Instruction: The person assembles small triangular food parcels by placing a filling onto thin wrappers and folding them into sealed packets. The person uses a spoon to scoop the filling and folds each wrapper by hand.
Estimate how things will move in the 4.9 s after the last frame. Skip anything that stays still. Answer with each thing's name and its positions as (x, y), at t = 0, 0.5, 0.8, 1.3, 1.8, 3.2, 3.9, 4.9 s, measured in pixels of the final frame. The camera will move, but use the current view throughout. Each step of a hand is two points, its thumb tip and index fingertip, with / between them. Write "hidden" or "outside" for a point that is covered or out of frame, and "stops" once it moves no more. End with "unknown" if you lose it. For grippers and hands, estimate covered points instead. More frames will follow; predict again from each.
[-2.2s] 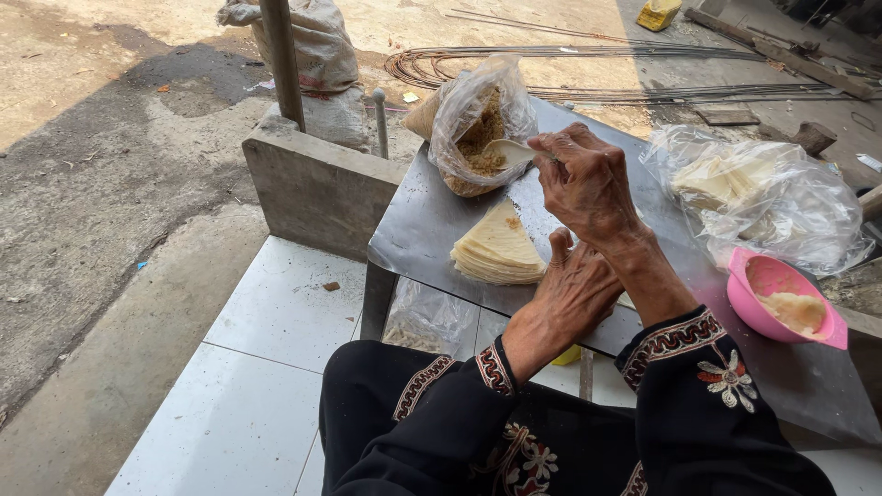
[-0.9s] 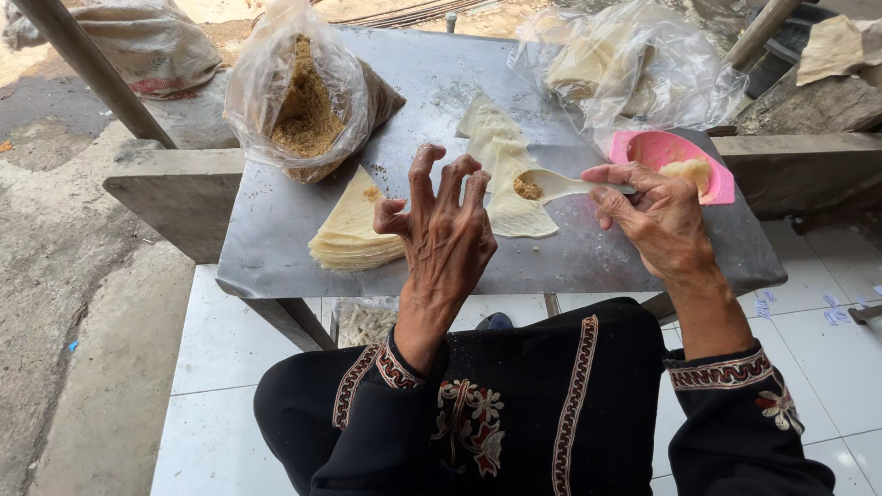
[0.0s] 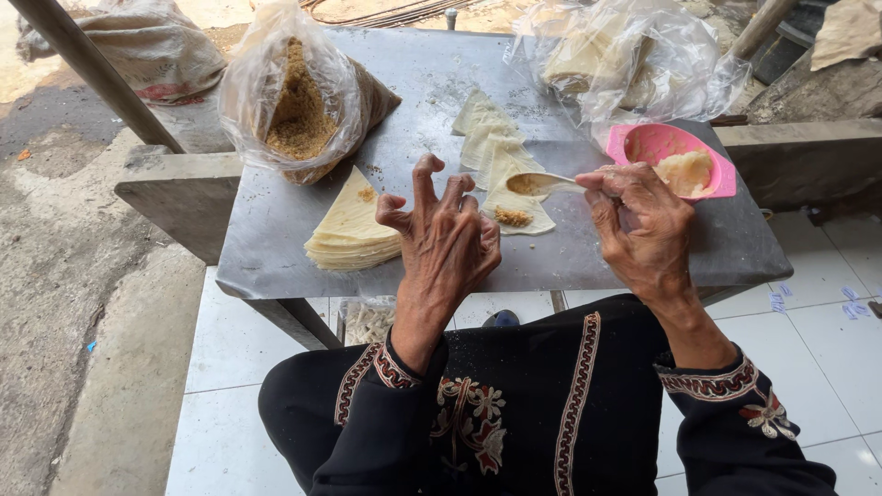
white plastic spoon: (546, 183) (316, 137) (334, 132) stops
left hand: (483, 235)/(469, 227) (479, 236)/(466, 203) (479, 248)/(466, 228) (481, 240)/(485, 223) (477, 233)/(477, 226) (506, 229)/(510, 193) (504, 223)/(518, 202) (491, 212)/(502, 197)
right hand: (587, 192)/(582, 175) (325, 127)/(313, 88) (543, 178)/(537, 171) (561, 227)/(563, 218) (542, 229)/(540, 217) (538, 236)/(536, 210) (530, 247)/(529, 219) (530, 210)/(522, 200)

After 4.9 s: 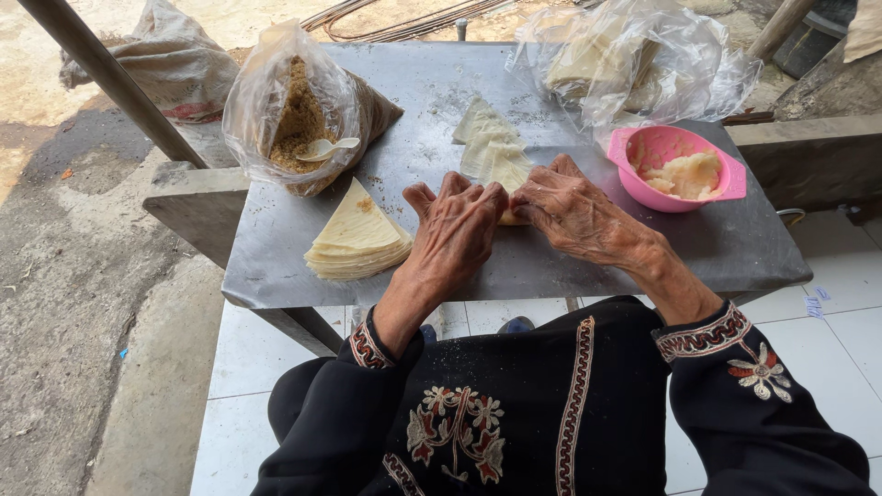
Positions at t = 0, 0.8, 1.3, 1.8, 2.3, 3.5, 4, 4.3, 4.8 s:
thin triangular pastry wrapper: (510, 215) (512, 210) (513, 209) (515, 206) (515, 205) (510, 188) (514, 175) (514, 167) (516, 156)
left hand: (487, 218)/(497, 203) (503, 220)/(505, 207) (493, 213)/(498, 200) (495, 214)/(501, 201) (497, 216)/(502, 200) (486, 216)/(494, 188) (476, 220)/(499, 150) (475, 216)/(501, 144) (479, 213)/(499, 142)
right hand: (525, 215)/(517, 205) (524, 223)/(519, 209) (519, 212)/(517, 202) (530, 213)/(521, 199) (532, 211)/(523, 195) (526, 193)/(512, 184) (532, 180)/(515, 171) (533, 176)/(522, 168) (521, 161)/(517, 145)

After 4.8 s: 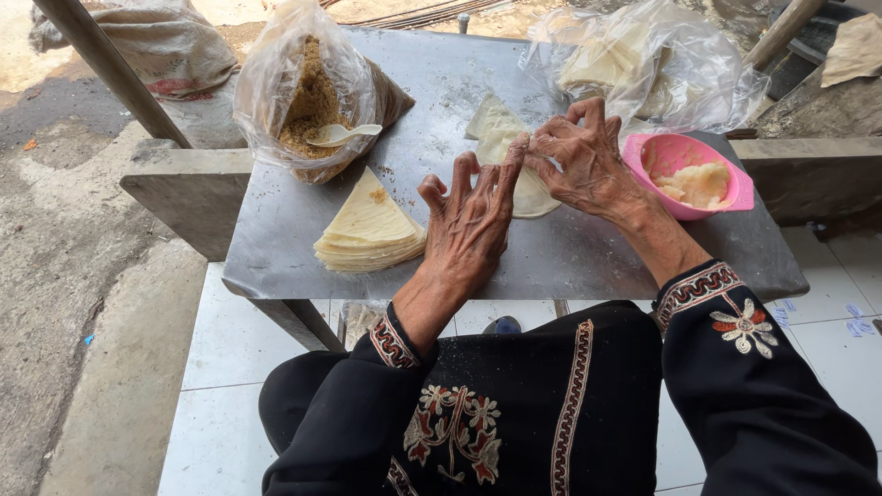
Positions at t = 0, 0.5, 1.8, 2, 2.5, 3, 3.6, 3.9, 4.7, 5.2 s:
white plastic spoon: (343, 134) (343, 134) (343, 134) (310, 128) (362, 103) (573, 161) (567, 187) (558, 185) (335, 122) (335, 122)
thin triangular pastry wrapper: (529, 156) (533, 380) hidden hidden hidden hidden hidden hidden hidden hidden
left hand: (488, 211)/(516, 140) (496, 212)/(508, 173) (511, 199)/(512, 165) (508, 194)/(505, 151) (501, 217)/(504, 197) (484, 219)/(490, 173) (509, 223)/(491, 206) (509, 223)/(494, 207) (501, 227)/(494, 209) (508, 226)/(513, 203)
right hand: (531, 162)/(529, 145) (551, 373)/(539, 349) (398, 188)/(386, 140) (322, 134)/(313, 114) (393, 100)/(390, 92) (614, 168)/(612, 159) (606, 210)/(595, 191) (606, 220)/(585, 195) (427, 119)/(410, 85) (573, 194)/(572, 187)

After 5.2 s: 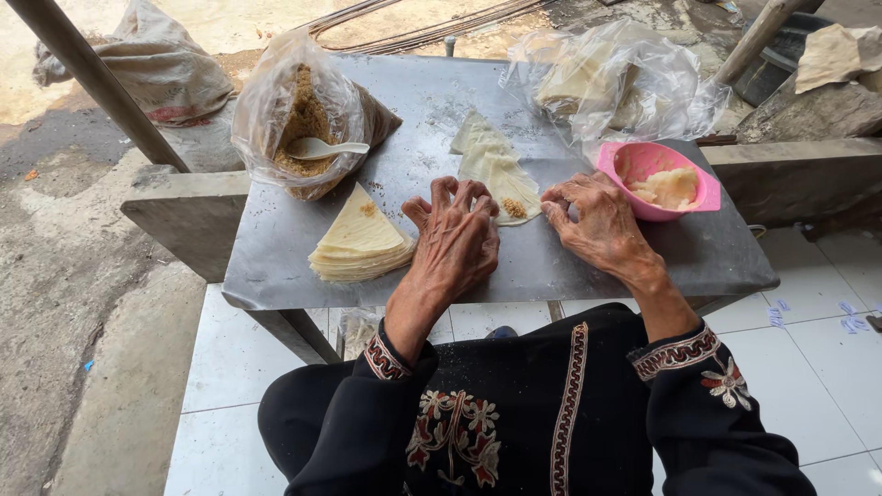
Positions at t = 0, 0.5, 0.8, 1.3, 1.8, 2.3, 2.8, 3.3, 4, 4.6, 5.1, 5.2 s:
left hand: (488, 238)/(492, 216) (488, 223)/(494, 211) (491, 215)/(493, 206) (497, 229)/(500, 211) (485, 222)/(494, 221) (488, 240)/(486, 223) (486, 235)/(487, 221) (486, 219)/(491, 210) (485, 222)/(490, 213) (480, 209)/(489, 207) stops
right hand: (548, 205)/(548, 198) (541, 200)/(547, 196) (532, 198)/(536, 193) (527, 213)/(519, 199) (522, 222)/(512, 204) (511, 231)/(509, 216) (514, 228)/(504, 210) (508, 215)/(503, 203) (508, 217)/(504, 204) (507, 212)/(504, 199) stops

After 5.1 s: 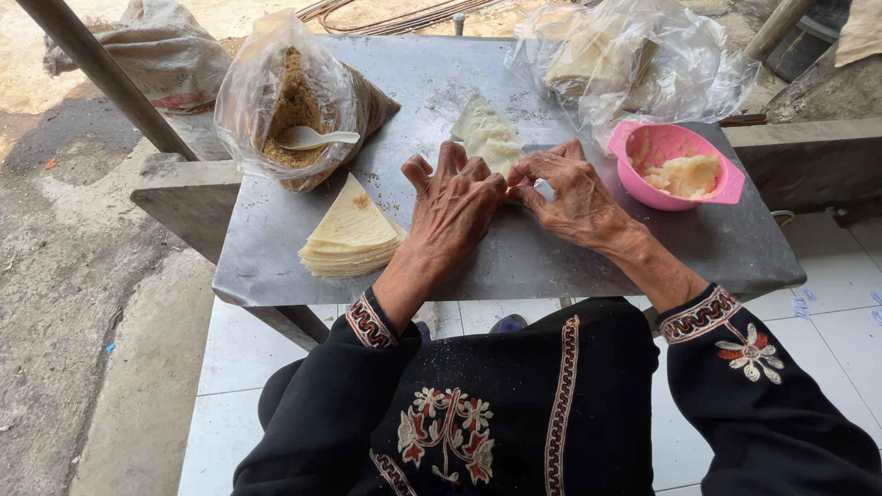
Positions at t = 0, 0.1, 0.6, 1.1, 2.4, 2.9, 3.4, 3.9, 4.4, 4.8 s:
white plastic spoon: (314, 138) (314, 138) (314, 138) (314, 138) (314, 138) (314, 138) (314, 138) (314, 138) (292, 132) (309, 130)
thin triangular pastry wrapper: (509, 196) (507, 194) (512, 201) (510, 199) (511, 176) (515, 166) (551, 158) (548, 163) stops
left hand: (497, 200)/(495, 196) (492, 197)/(494, 195) (500, 212)/(504, 200) (494, 210)/(498, 200) (483, 210)/(501, 136) (490, 209)/(500, 129) (491, 210)/(481, 182) (491, 214)/(487, 212) (495, 201)/(492, 157) (484, 204)/(482, 178)
right hand: (516, 196)/(511, 182) (518, 200)/(512, 185) (525, 214)/(519, 197) (523, 204)/(517, 189) (530, 186)/(506, 170) (531, 175)/(512, 157) (554, 170)/(554, 147) (368, 152)/(344, 112) (315, 130)/(310, 118) (331, 129)/(327, 114)

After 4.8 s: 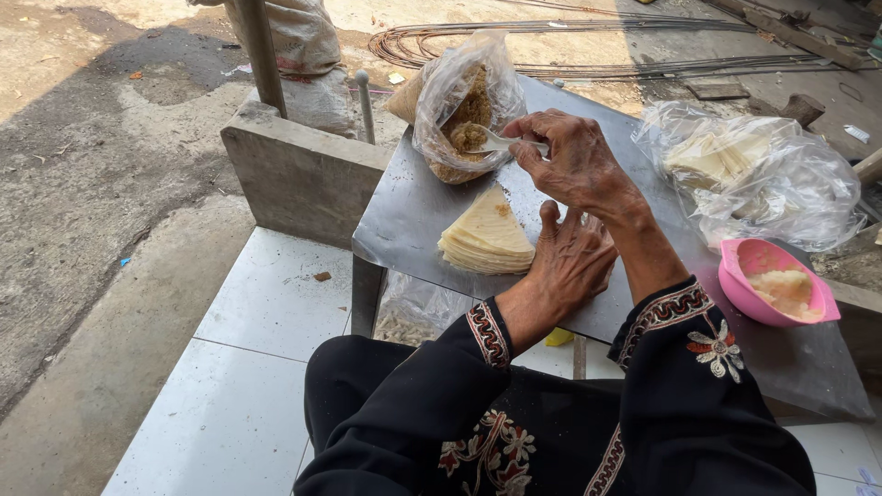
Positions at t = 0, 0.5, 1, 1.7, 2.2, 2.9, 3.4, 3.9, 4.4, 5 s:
white plastic spoon: (488, 139) (501, 123) (542, 133) (671, 230) (664, 175) (490, 150) stops
thin triangular pastry wrapper: (657, 245) (657, 245) (657, 245) (657, 245) (657, 245) (657, 245) (682, 244) hidden hidden hidden
left hand: (599, 257)/(606, 234) (600, 256)/(614, 229) (607, 252)/(596, 236) (590, 260)/(591, 245) (591, 257)/(591, 240) (592, 254)/(585, 237) (596, 255)/(589, 240) (598, 248)/(598, 230) (603, 251)/(615, 241) (602, 250)/(611, 243)
right hand: (514, 146)/(510, 131) (534, 112)/(528, 111) (596, 124)/(581, 130) (713, 233)/(712, 227) (706, 197)/(701, 180) (670, 214)/(669, 209) (691, 242)/(696, 242) (663, 262)/(666, 259) (650, 249)/(654, 243) (635, 256)/(635, 247)

